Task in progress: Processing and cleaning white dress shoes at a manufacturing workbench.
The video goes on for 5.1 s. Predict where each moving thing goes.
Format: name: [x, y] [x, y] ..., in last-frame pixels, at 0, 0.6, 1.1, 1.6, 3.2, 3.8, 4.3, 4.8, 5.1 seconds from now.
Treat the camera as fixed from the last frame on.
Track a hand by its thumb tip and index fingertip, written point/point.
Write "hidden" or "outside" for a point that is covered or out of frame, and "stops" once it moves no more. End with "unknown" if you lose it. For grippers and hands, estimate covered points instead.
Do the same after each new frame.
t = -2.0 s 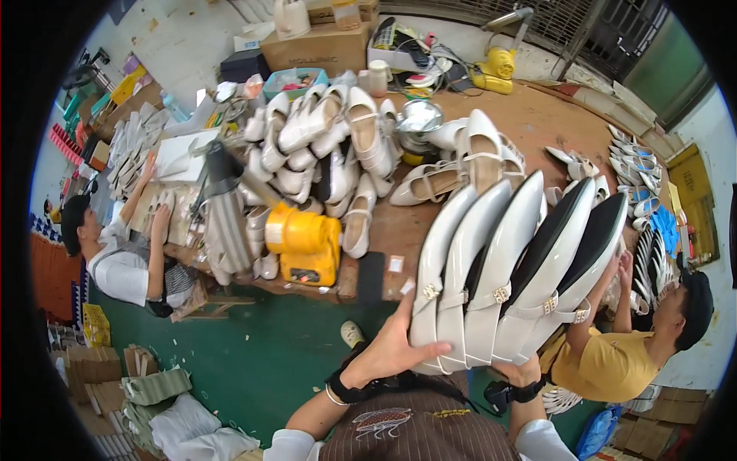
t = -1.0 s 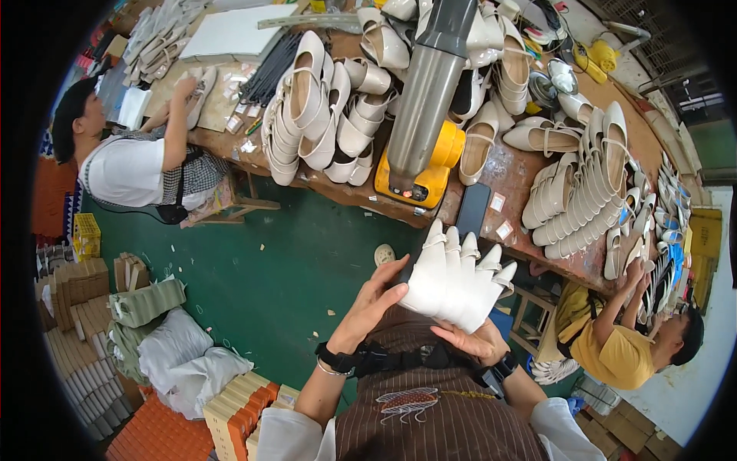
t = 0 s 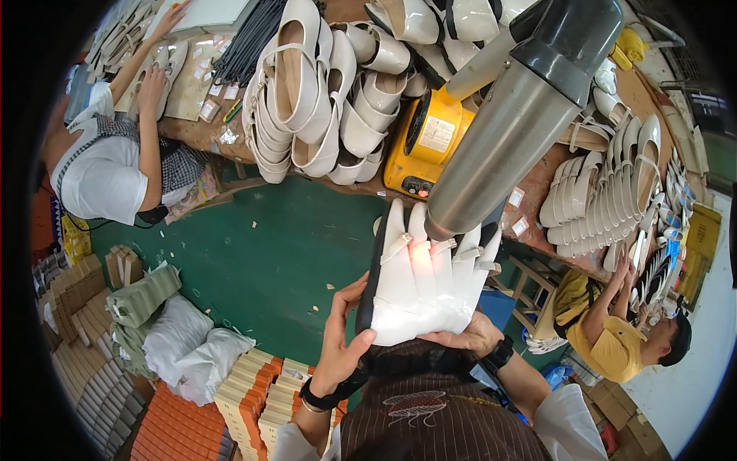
stack of five white buckled shoes: [426, 277] [380, 283] [364, 306] [293, 295] [378, 262] [328, 281] [295, 336] [526, 333] [528, 350]
white cleaning cloth: [606, 76] [606, 76] [606, 76] [606, 76] [606, 76] [606, 76] [606, 76] [588, 53] [626, 249]
left hand: [374, 331]/[367, 286] [322, 357]/[322, 310] [292, 370]/[308, 336] [337, 354]/[335, 313] [367, 271]/[389, 246] [315, 302]/[337, 275] [317, 379]/[330, 367] [513, 383]/[461, 329] [520, 368]/[485, 298]
right hand: [445, 301]/[420, 296] [417, 302]/[391, 296] [399, 323]/[379, 318] [369, 358]/[374, 309] [553, 323]/[551, 304] [548, 297]/[546, 275] [620, 105]/[621, 99] [613, 74]/[605, 63] [652, 262]/[627, 215]

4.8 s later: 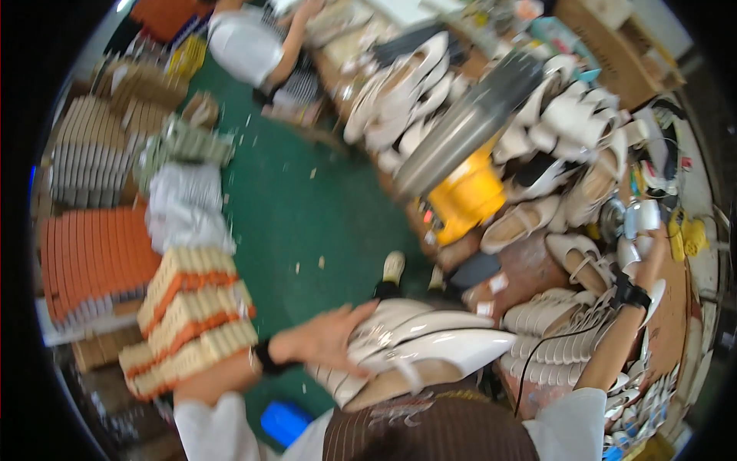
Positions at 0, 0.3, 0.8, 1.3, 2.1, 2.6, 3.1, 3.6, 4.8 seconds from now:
stack of five white buckled shoes: [415, 349] [399, 358] [336, 340] [319, 351] [307, 343] [311, 336] [329, 338] [318, 274] [478, 12]
white cleaning cloth: [647, 216] [549, 327] [294, 353] [324, 357] [313, 347] [285, 364] [396, 379] [473, 351] [647, 234]
left hand: [366, 375]/[375, 297] [381, 351]/[410, 291] [349, 299]/[377, 315] [330, 306]/[354, 324] [347, 291]/[352, 324] [336, 303]/[349, 312] [293, 351]/[337, 284] [288, 292]/[301, 260] [384, 47]/[384, 43]
right hand: [657, 245]/[658, 235] [566, 360]/[568, 305] [340, 389]/[303, 361] [335, 385]/[308, 361] [323, 378]/[297, 351] [308, 406]/[290, 382] [410, 406]/[396, 378] [463, 371]/[473, 349] [559, 329]/[569, 316]

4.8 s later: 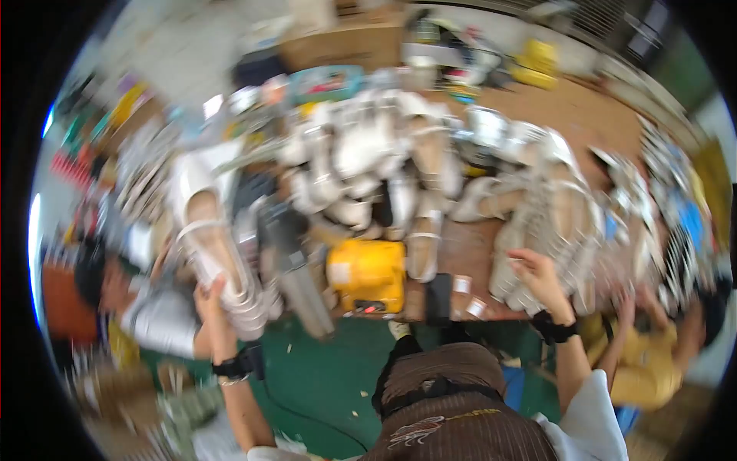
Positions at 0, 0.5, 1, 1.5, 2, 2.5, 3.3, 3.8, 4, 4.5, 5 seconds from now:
stack of five white buckled shoes: [217, 244] [304, 260] [280, 251] stops
stack of four white buckled shoes: hidden [590, 221] [590, 221] [587, 214] [601, 222] [640, 231] [433, 377] [369, 373] [359, 366] [328, 367] [310, 373]
short stack of white strapped shoes: hidden [597, 294] [588, 279] [587, 293] stops
left hand: [219, 278]/[216, 271] [262, 263]/[257, 253] [351, 379]/[353, 376] [415, 379]/[403, 368] [445, 376]/[433, 362] [551, 326]/[532, 291] [429, 405]/[399, 363] [356, 388]/[363, 377] [349, 380]/[354, 376] [317, 396]/[321, 388] [306, 412]/[307, 400]
right hand: [516, 268]/[510, 253] [529, 361]/[527, 353] [587, 292]/[588, 293] [576, 238]/[586, 238] [587, 267]/[585, 253] [623, 277]/[619, 263] [475, 370]/[454, 365] [416, 370]/[399, 367] [410, 366]/[391, 365] [379, 371]/[364, 371] [359, 380]/[346, 381]

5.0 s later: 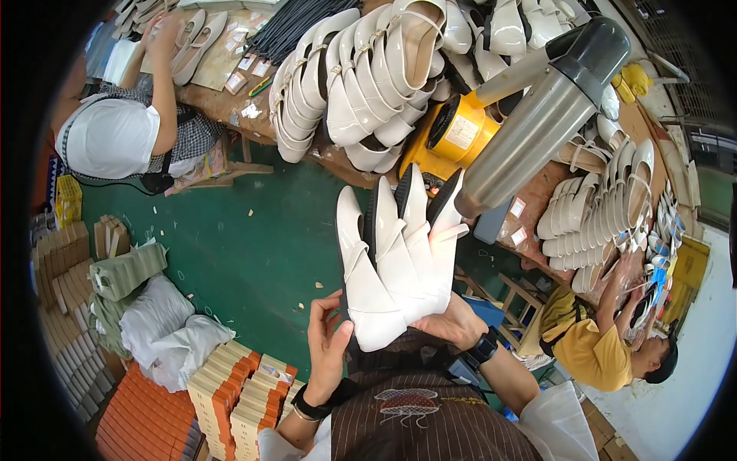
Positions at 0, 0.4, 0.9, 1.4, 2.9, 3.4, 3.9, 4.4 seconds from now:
stack of four white buckled shoes: [397, 259] [344, 261] [402, 275] [425, 263] [438, 293] [574, 226] [545, 150] [558, 159]
stack of six white buckled shoes: [579, 256] [579, 256] [579, 256] [579, 256] [579, 256] [579, 256] [579, 256] [583, 236]
short stack of white strapped shoes: [590, 277] [590, 277] [590, 277] [590, 277] [590, 277] [590, 277] [597, 257] [605, 252]
left hand: [349, 323]/[341, 299] [337, 302]/[344, 286] [365, 275]/[393, 274] [387, 262]/[415, 257] [391, 275]/[420, 266] [533, 243]/[528, 238] [508, 154]/[499, 152] [510, 209]/[487, 187]
right hand: [421, 280]/[395, 277] [369, 315]/[377, 290] [498, 317]/[492, 301] [523, 325]/[520, 312] [510, 302]/[508, 287] [578, 288]/[570, 272] [594, 270]/[586, 274] [562, 257]/[562, 250]

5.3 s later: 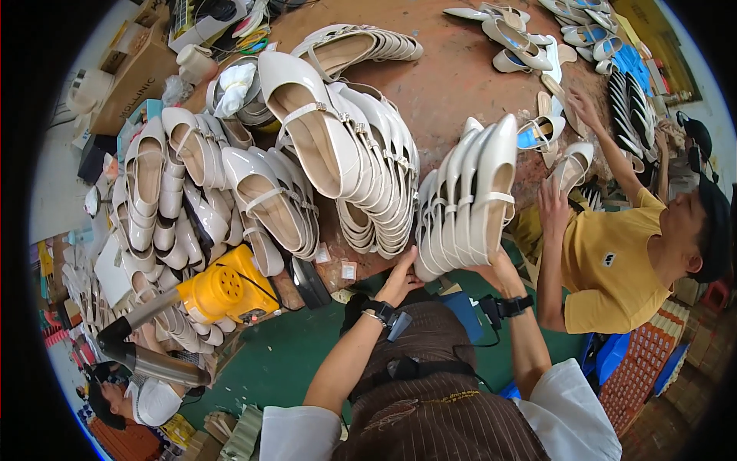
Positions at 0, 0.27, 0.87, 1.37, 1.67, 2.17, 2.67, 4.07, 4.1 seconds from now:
stack of six white buckled shoes: [464, 202] [490, 241] [366, 392] [289, 410] [276, 395] [261, 384] [250, 387] [268, 399] [270, 399]
left hand: [410, 248]/[417, 254] [430, 278]/[426, 251] [334, 433]/[291, 365] [265, 435]/[263, 397] [251, 414]/[258, 391] [246, 408]/[242, 392] [236, 417]/[239, 401] [252, 419]/[257, 419] [254, 417]/[257, 414]
right hand: [477, 247]/[470, 231] [503, 288]/[491, 272] [410, 399]/[405, 373] [325, 399]/[316, 389] [306, 386]/[297, 378] [298, 374]/[289, 369] [289, 380]/[281, 377] [295, 394]/[295, 391] [297, 394]/[297, 391]

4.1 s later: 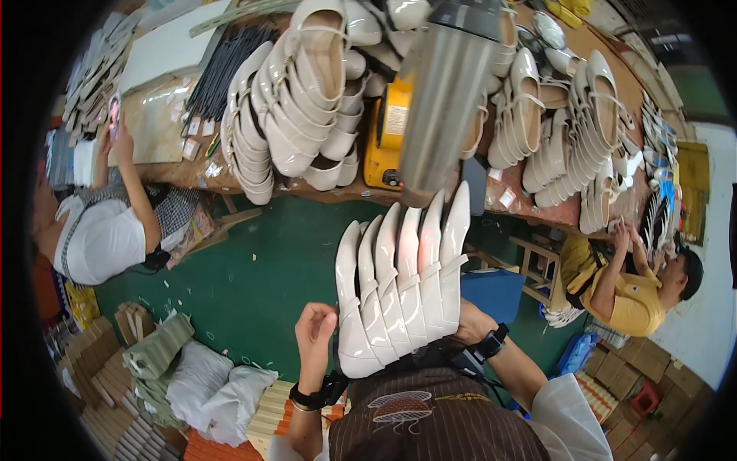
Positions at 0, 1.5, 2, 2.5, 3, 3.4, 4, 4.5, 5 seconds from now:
stack of six white buckled shoes: [400, 288] [378, 295] [394, 274] [387, 272] [403, 266] [384, 264] [453, 270] [500, 261] [550, 258]
left hand: [333, 316]/[332, 312] [371, 299]/[386, 275] [365, 262]/[397, 251] [406, 276]/[423, 256] [444, 267]/[433, 247] [420, 268]/[402, 249] [430, 266]/[465, 264] [473, 290]/[484, 277] [489, 261]/[500, 256]
right hand: [427, 294]/[414, 292] [520, 316]/[505, 297] [541, 296]/[529, 288] [536, 272]/[528, 260] [546, 243]/[538, 230] [544, 226]/[535, 211] [519, 274]/[513, 253] [572, 320]/[590, 299] [593, 267]/[597, 255]

